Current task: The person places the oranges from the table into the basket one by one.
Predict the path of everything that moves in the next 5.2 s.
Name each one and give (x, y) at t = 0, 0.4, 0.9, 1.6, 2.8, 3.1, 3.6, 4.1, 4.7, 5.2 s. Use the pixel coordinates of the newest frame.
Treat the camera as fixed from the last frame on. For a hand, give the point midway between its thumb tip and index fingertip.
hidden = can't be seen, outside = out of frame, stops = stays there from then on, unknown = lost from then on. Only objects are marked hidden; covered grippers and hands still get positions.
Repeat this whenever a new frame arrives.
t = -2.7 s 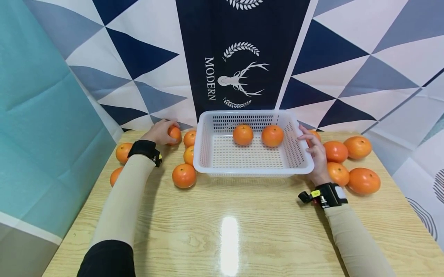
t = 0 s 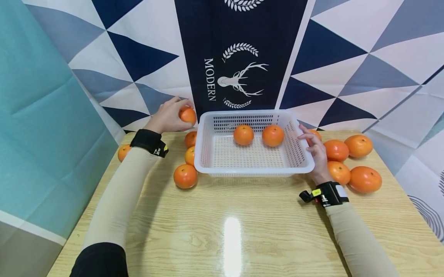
orange: (187, 117) (197, 113) (215, 114) (226, 118) (221, 134) stops
left hand: (199, 116) (209, 113) (227, 113) (238, 117) (234, 135) (233, 137) (232, 138) (232, 139) (233, 134) (237, 118)

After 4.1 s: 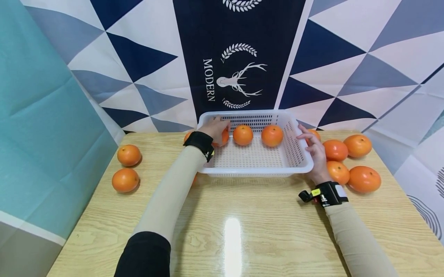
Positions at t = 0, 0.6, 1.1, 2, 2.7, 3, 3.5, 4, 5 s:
left hand: (231, 139) (232, 134) (237, 119) (219, 106) (185, 115) (168, 121) (145, 130) (141, 133) (142, 150)

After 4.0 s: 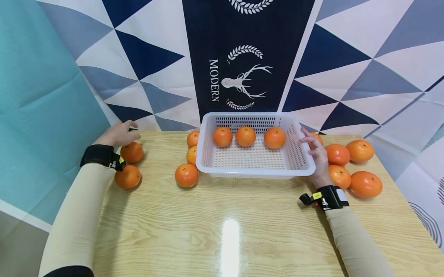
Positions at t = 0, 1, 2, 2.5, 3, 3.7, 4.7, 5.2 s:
orange: (132, 152) (132, 152) (132, 149) (136, 141) (151, 132) (191, 126) (226, 130) (237, 129)
left hand: (145, 131) (145, 148) (145, 144) (149, 136) (165, 128) (204, 126) (240, 132) (250, 132)

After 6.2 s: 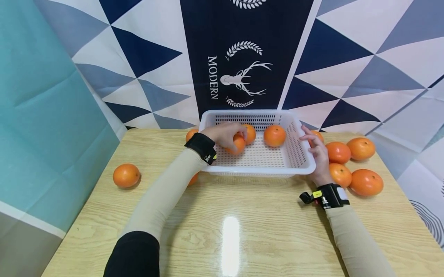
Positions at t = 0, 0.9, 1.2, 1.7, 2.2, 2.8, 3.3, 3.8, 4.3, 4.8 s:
left hand: (248, 146) (245, 152) (246, 152) (247, 147) (248, 135) (235, 124) (208, 121) (190, 124) (199, 129) (205, 133)

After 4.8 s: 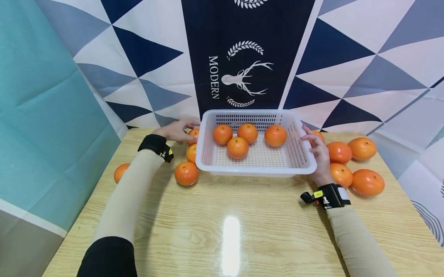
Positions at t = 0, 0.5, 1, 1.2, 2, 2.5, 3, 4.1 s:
orange: (194, 137) (195, 136) (194, 136) (194, 137) (187, 139) (184, 138) (180, 126) (199, 116)
left hand: (206, 132) (210, 133) (210, 137) (210, 137) (200, 137) (196, 135) (192, 122) (210, 112)

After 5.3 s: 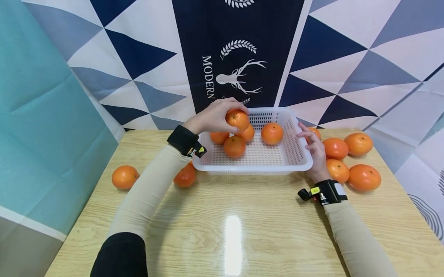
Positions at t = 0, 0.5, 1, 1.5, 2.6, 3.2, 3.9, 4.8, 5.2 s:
orange: (237, 121) (249, 129) (257, 140) (259, 144) (257, 147) stops
left hand: (251, 121) (262, 132) (269, 142) (270, 147) (267, 149) (267, 141) (259, 122) (213, 121) (198, 123)

